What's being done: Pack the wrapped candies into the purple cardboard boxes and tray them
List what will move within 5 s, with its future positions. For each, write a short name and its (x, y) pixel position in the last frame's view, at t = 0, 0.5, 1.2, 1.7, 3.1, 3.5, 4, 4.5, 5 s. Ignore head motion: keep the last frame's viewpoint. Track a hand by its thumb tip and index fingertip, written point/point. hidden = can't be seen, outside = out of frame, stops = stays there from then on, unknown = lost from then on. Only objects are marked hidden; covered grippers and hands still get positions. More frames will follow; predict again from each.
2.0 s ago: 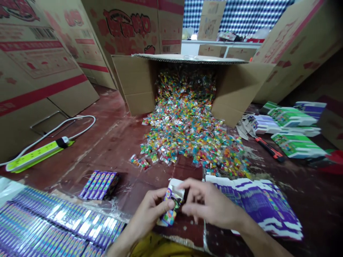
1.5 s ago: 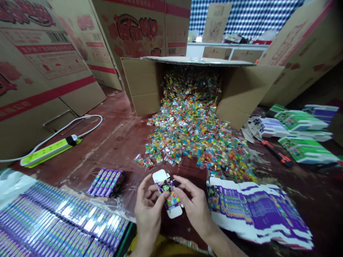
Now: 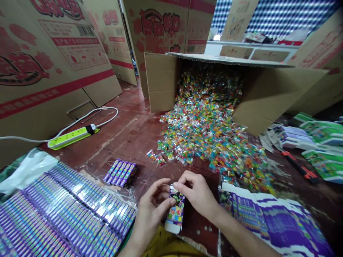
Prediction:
purple candy box: (175, 208) (167, 214) (165, 192) (178, 191) (184, 203) (175, 200) (166, 194) (135, 177) (121, 178)
row of purple candy boxes: (121, 173) (121, 173) (121, 173) (121, 173) (121, 173) (121, 173) (121, 173) (123, 174) (112, 173)
left hand: (174, 199)/(169, 183) (164, 200)/(156, 202) (164, 201)/(164, 196) (180, 198)/(181, 189) (183, 205)/(177, 183) (175, 197)/(170, 185) (167, 195)/(165, 182) (115, 166)/(115, 162) (108, 165)/(110, 162)
right hand: (176, 183)/(180, 191) (168, 212)/(159, 180) (173, 162)/(173, 165) (179, 175)/(177, 183) (181, 186)/(185, 188) (175, 210)/(173, 191) (172, 203)/(162, 181) (130, 192)/(139, 168) (108, 195)/(124, 170)

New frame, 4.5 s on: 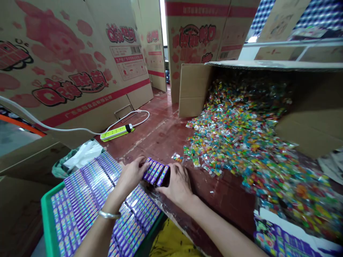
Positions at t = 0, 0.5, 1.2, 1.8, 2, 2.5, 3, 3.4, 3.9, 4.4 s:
purple candy box: (163, 176) (151, 174) stops
purple candy box: hidden hidden hidden hidden (279, 238) (272, 236) (264, 251) (239, 244) (227, 219) (229, 227)
row of purple candy boxes: (153, 171) (144, 168) stops
left hand: (148, 162)/(147, 159) (142, 161)/(143, 158) (143, 159)/(136, 149) (152, 174)/(141, 157) (168, 181)/(153, 158) (266, 252)/(257, 204) outside/(266, 242) outside/(263, 252) (228, 213)/(222, 207) (231, 227)/(227, 207)
right hand: (158, 190)/(167, 168) (141, 187)/(155, 167) (141, 193)/(160, 160) (223, 207)/(228, 181) (281, 209)/(272, 195) (278, 212)/(270, 209) (280, 222)/(267, 215) outside/(248, 254) (236, 215)/(238, 234) (236, 216)/(231, 207)

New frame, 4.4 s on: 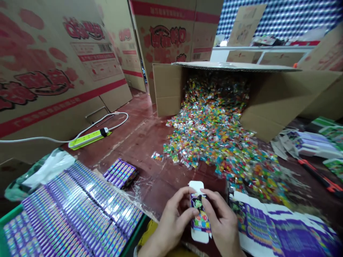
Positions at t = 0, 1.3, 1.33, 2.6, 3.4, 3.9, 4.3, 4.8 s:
purple candy box: (199, 213) (189, 212) (188, 211) (177, 193) (192, 201) (193, 210) (191, 208) (175, 201)
left hand: (199, 212)/(197, 195) (187, 206)/(187, 193) (186, 205)/(186, 192) (176, 200)/(179, 189) (191, 206)/(188, 189) (193, 210)/(185, 193) (191, 211)/(188, 187) (175, 199)/(173, 186)
right hand: (205, 201)/(202, 194) (188, 224)/(188, 194) (190, 226)/(188, 192) (182, 172)/(184, 176) (198, 196)/(196, 193) (193, 197)/(197, 196) (190, 190)/(195, 195) (178, 219)/(171, 186)

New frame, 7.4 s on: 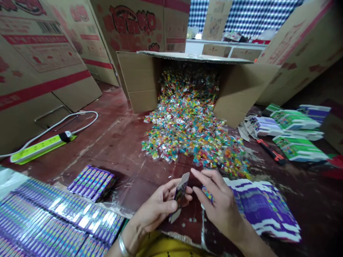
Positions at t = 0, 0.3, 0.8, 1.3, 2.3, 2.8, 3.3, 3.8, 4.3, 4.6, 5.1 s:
purple candy box: (180, 195) (177, 207) (168, 196) (172, 198) (167, 208) (162, 207) (154, 193) (160, 186) (162, 182) (161, 183) (164, 189)
green wrapped candy: hidden hidden hidden hidden hidden hidden (167, 152) (159, 167) (158, 170) hidden hidden
left hand: (181, 208)/(188, 183) (178, 229)/(190, 199) (171, 192)/(169, 191) (169, 199)/(168, 183) (165, 203)/(163, 183) (160, 195)/(156, 190) (155, 203)/(156, 195) (161, 194)/(163, 185) (164, 192)/(164, 183) (164, 191)/(162, 186) (165, 194)/(163, 180)
right hand: (197, 189)/(191, 172) (190, 217)/(182, 211) (175, 192)/(175, 201) (176, 191)/(173, 178) (167, 185)/(173, 188) (166, 225)/(157, 189) (171, 155)/(166, 152) (161, 165)/(159, 162) (161, 169)/(159, 165) (158, 176)/(161, 178) (168, 187)/(166, 174)

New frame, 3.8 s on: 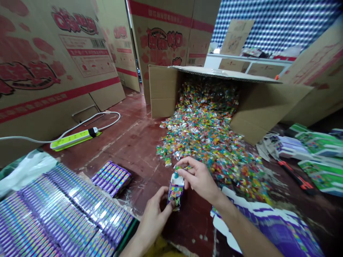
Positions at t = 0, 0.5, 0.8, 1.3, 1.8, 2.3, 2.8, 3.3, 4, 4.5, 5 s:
purple candy box: (175, 192) (178, 189) (177, 190) (180, 196) (181, 205) (180, 207) (170, 205) (129, 191) (128, 186) stops
left hand: (175, 201)/(178, 192) (180, 199)/(179, 190) (180, 199)/(177, 193) (182, 201)/(180, 186) (182, 200)/(174, 190) (180, 205)/(175, 191) (169, 199)/(169, 192) (104, 167)/(102, 165) (116, 167)/(103, 156) (220, 220)/(212, 192) (221, 218)/(214, 204)
right hand: (180, 171)/(177, 168) (179, 175)/(177, 171) (177, 182)/(178, 185) (184, 194)/(183, 182) (187, 193)/(184, 189) (180, 192)/(185, 195) (172, 227)/(169, 190) (122, 209)/(134, 182) (136, 205)/(149, 169) (233, 192)/(230, 193) (237, 191)/(235, 197)

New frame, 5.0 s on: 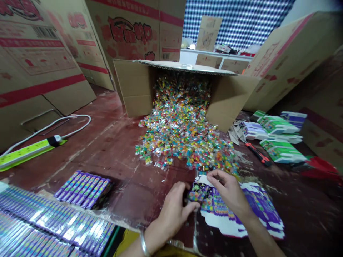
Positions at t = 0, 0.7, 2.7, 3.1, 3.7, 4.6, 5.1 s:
purple candy box: (199, 193) (167, 204) (143, 204) (151, 218) (150, 218) (155, 195) (159, 193)
left hand: (197, 203)/(191, 192) (168, 215)/(182, 197) (155, 215)/(149, 196) (155, 218)/(153, 195) (151, 204)/(150, 199) (151, 205)/(154, 202) (160, 204)/(161, 196)
right hand: (209, 176)/(208, 181) (181, 209)/(172, 194) unknown

